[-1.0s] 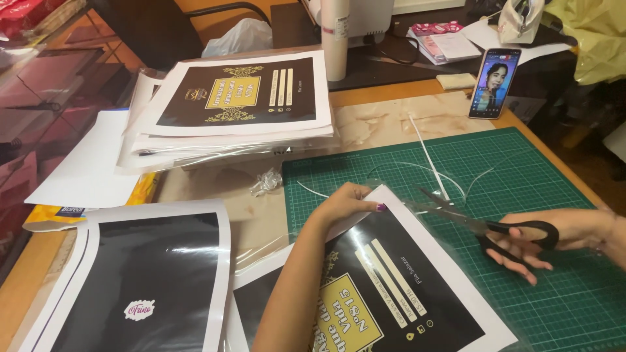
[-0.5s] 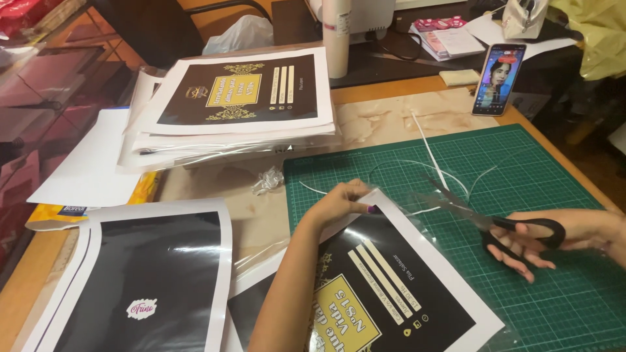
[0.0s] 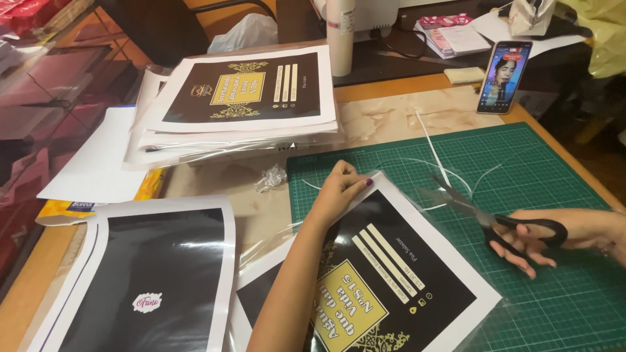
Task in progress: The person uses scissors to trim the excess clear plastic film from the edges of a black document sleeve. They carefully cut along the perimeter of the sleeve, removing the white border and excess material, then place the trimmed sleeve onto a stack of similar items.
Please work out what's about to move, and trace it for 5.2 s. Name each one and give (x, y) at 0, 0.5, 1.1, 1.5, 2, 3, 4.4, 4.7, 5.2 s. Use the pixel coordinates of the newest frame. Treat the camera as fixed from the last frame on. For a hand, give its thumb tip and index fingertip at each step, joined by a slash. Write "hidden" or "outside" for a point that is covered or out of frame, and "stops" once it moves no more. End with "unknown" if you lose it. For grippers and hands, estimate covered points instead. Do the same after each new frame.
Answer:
black-handled scissors: (484, 218) (484, 221) (471, 219) (489, 222) (474, 227) (430, 212) (410, 197) (404, 194) (411, 176)
black and gold printed sheet with clear film: (343, 304) (348, 305) (346, 307) (349, 305) (353, 306) stops
left hand: (368, 180)/(373, 181) (372, 175)/(358, 178) (369, 185)/(368, 187) (372, 178)/(370, 187) (377, 194)/(366, 191) (374, 200)/(360, 201) (379, 205)/(370, 203) (382, 206)/(371, 205) (389, 206)/(385, 195)
right hand: (515, 230)/(498, 256) (515, 234)/(500, 259) (483, 237)/(481, 249) (515, 240)/(507, 257) (506, 240)/(494, 265) (458, 215)/(436, 238) (422, 197)/(439, 217) (416, 196)/(430, 214) (414, 193)/(418, 201)

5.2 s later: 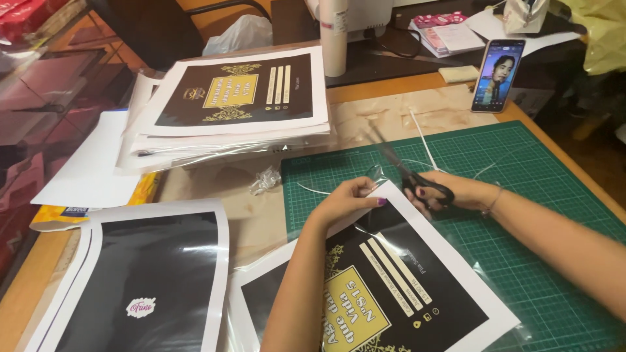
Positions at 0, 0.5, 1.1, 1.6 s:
black-handled scissors: (406, 175) (447, 171) (480, 195) (540, 227)
black and gold printed sheet with clear film: (352, 309) (364, 286) stops
left hand: (384, 205)/(380, 194) (364, 173)/(363, 163) (347, 195)/(348, 191) (341, 193)/(340, 189)
right hand: (408, 192)/(413, 199) (447, 212)/(444, 203) (469, 214)/(470, 204) (551, 264)/(556, 245)

